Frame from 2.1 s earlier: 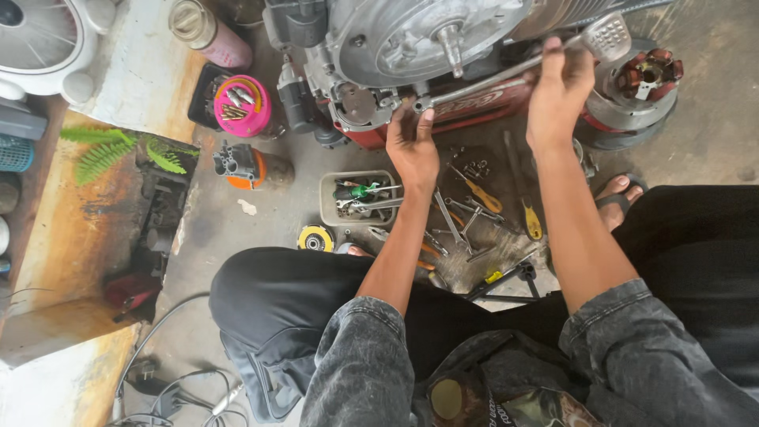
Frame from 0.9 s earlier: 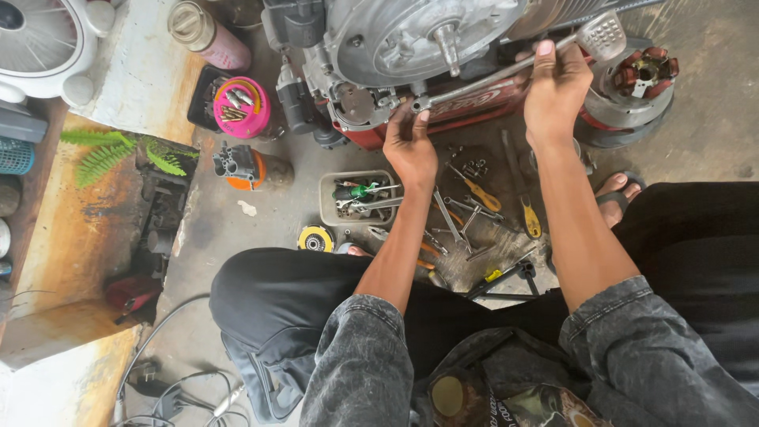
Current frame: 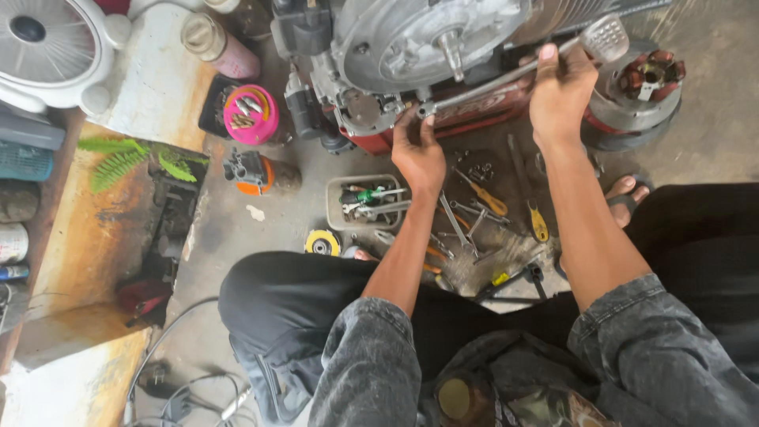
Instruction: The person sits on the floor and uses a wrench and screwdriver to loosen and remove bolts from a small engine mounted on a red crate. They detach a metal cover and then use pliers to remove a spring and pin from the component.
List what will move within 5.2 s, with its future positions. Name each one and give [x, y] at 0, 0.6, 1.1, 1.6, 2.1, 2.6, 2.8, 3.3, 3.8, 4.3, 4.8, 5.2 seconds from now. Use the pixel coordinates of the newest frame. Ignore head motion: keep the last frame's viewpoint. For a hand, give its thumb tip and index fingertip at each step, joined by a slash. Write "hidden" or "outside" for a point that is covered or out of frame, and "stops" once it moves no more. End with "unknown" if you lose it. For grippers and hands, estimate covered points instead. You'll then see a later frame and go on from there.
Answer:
metal kick-start lever: [514, 76] [514, 73] [514, 75] [514, 73] [513, 76] [511, 77] [511, 79] [513, 82] [514, 83] [515, 86] [517, 115] [485, 145]
left hand: [428, 125]/[417, 115] [431, 124]/[417, 117] [430, 125]/[418, 117] [431, 123]/[417, 115] [430, 126]/[418, 114] [431, 128]/[419, 116] [431, 130]/[420, 119] [432, 128]/[421, 119] [432, 130]/[420, 119] [432, 131]/[421, 122] [440, 158]/[429, 152] [408, 181]/[399, 166]
right hand: [551, 51]/[541, 66] [552, 49]/[544, 61] [553, 50]/[544, 64] [554, 49]/[543, 61] [552, 53]/[543, 64] [553, 53]/[543, 62] [553, 55]/[545, 68] [554, 59]/[544, 69] [554, 59]/[544, 67] [555, 62]/[548, 73] [556, 84]/[552, 102] [518, 116]/[513, 126]

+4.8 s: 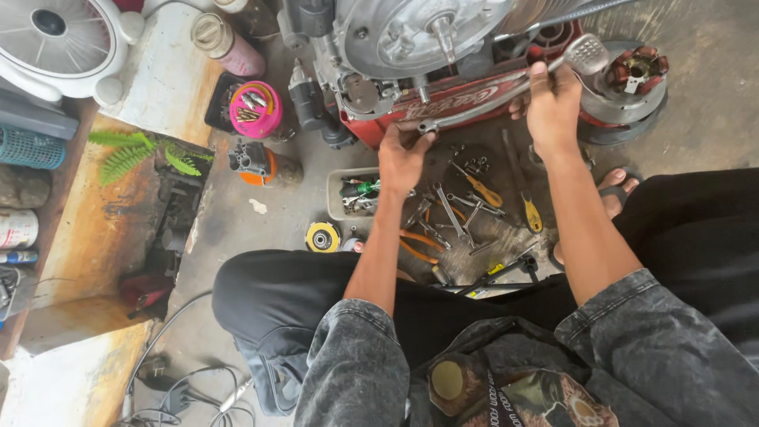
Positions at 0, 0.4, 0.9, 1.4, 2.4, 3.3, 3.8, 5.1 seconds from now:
metal kick-start lever: [504, 98] [472, 139] [466, 146] [434, 141] [361, 145] [343, 133] [347, 141] [360, 166]
left hand: [433, 140]/[422, 135] [402, 162]/[394, 149] [395, 156]/[386, 143] [373, 156]/[366, 144] [328, 160]/[322, 156] [317, 152]/[310, 153] [322, 156]/[319, 158] [410, 159]/[408, 157]
right hand: [539, 68]/[536, 86] [504, 99]/[501, 109] [516, 94]/[511, 103] [489, 121]/[485, 125] [414, 169]/[422, 161] [409, 163]/[421, 154] [410, 163]/[427, 151] [496, 144]/[487, 147]

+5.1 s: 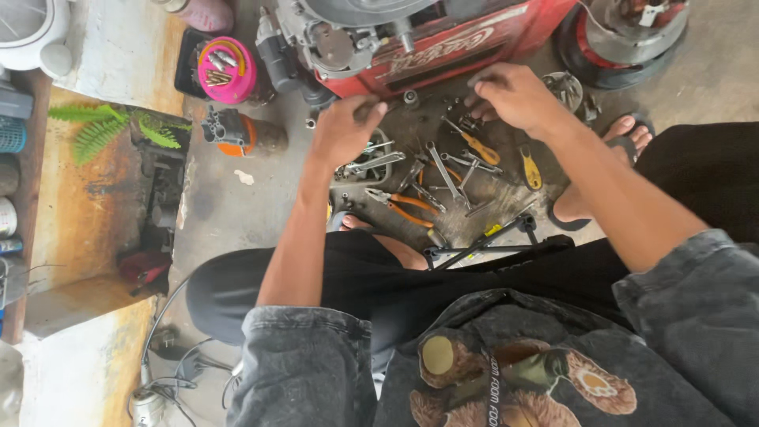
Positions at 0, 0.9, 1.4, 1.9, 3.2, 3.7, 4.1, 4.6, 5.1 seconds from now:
Y-shaped socket wrench: [474, 164] [474, 164] [474, 164] [474, 164] [466, 170] [438, 130] [394, 126] [384, 115] [379, 110]
left hand: [385, 113]/[383, 111] [410, 105]/[414, 103] [371, 87]/[366, 98] [318, 68]/[307, 66] [297, 75]/[329, 65] [358, 104]/[360, 107] [377, 92]/[372, 82] [377, 87]/[369, 72] [369, 86]/[365, 77]
right hand: [481, 92]/[472, 96] [455, 113]/[452, 116] [449, 196]/[450, 182] [470, 165]/[470, 168] [470, 160]/[468, 163] [465, 113]/[454, 117] [422, 132]/[408, 126] [386, 120]/[394, 130] [376, 107]/[391, 130]

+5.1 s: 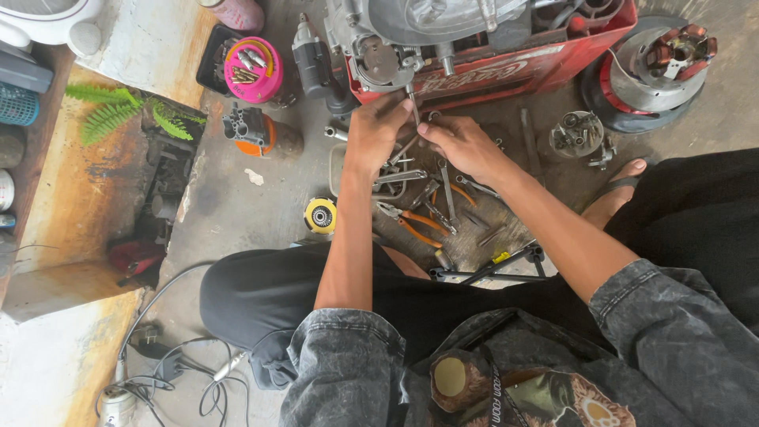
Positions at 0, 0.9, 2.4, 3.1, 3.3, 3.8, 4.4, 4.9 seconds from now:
Y-shaped socket wrench: [420, 133] [417, 119] [416, 115] [415, 115] [416, 111] [421, 132] stops
left hand: [414, 109]/[411, 100] [429, 121]/[414, 137] [431, 111]/[413, 141] [422, 112]/[414, 140] [421, 111]/[426, 131] [429, 106]/[417, 110] stops
right hand: [420, 130]/[432, 154] [426, 132]/[430, 153] [426, 147]/[434, 161] [426, 144]/[439, 159] [426, 133]/[436, 143] [432, 118]/[424, 132] [426, 142]/[410, 145] [421, 148]/[424, 153]

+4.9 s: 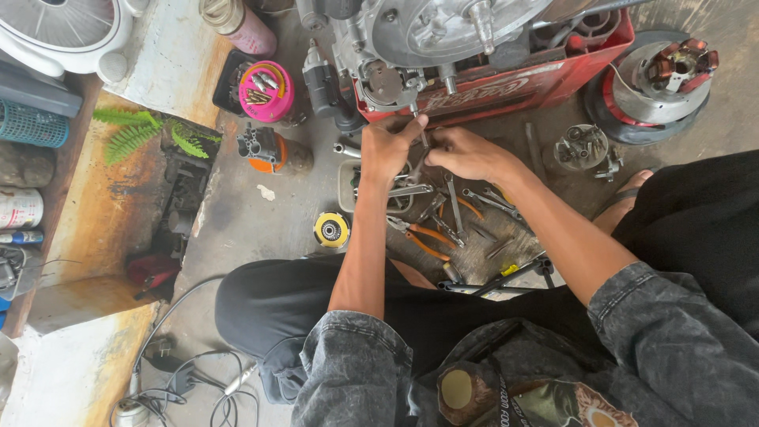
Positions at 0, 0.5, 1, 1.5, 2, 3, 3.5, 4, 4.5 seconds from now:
Y-shaped socket wrench: [427, 149] [423, 149] [383, 154] [377, 143] [373, 135] [376, 146] [376, 157] stops
left hand: [427, 127]/[420, 128] [429, 140]/[424, 144] [381, 140]/[381, 145] [365, 129]/[374, 142] [370, 135]/[363, 160] [357, 141]/[367, 166] [352, 142]/[360, 160] [400, 180]/[366, 177] [380, 160]/[386, 170]
right hand: [425, 164]/[427, 168] [427, 163]/[431, 178] [385, 162]/[403, 182] [377, 154]/[385, 171] [376, 151]/[378, 174] [372, 163]/[384, 168] [383, 149]/[384, 165] [379, 150]/[381, 160] [374, 148]/[378, 152]

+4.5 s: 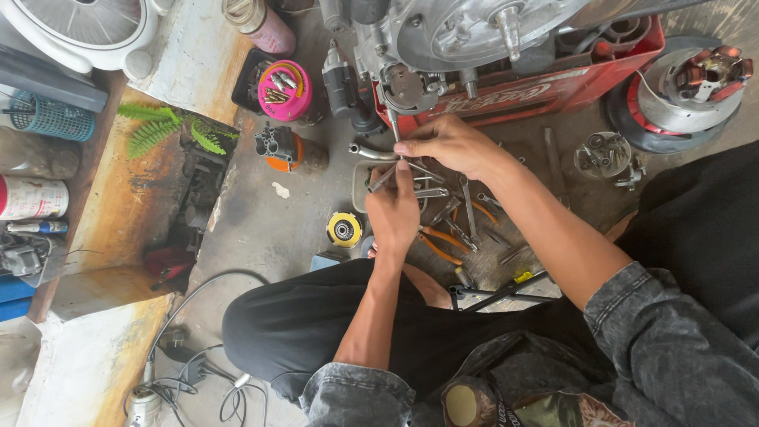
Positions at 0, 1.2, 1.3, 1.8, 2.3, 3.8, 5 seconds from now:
left hand: [400, 167]/[404, 177] [398, 122]/[382, 124] [409, 130]/[389, 130] [402, 130]/[395, 131] [405, 128]/[391, 128] [407, 126]/[390, 124] [397, 128]/[392, 126]

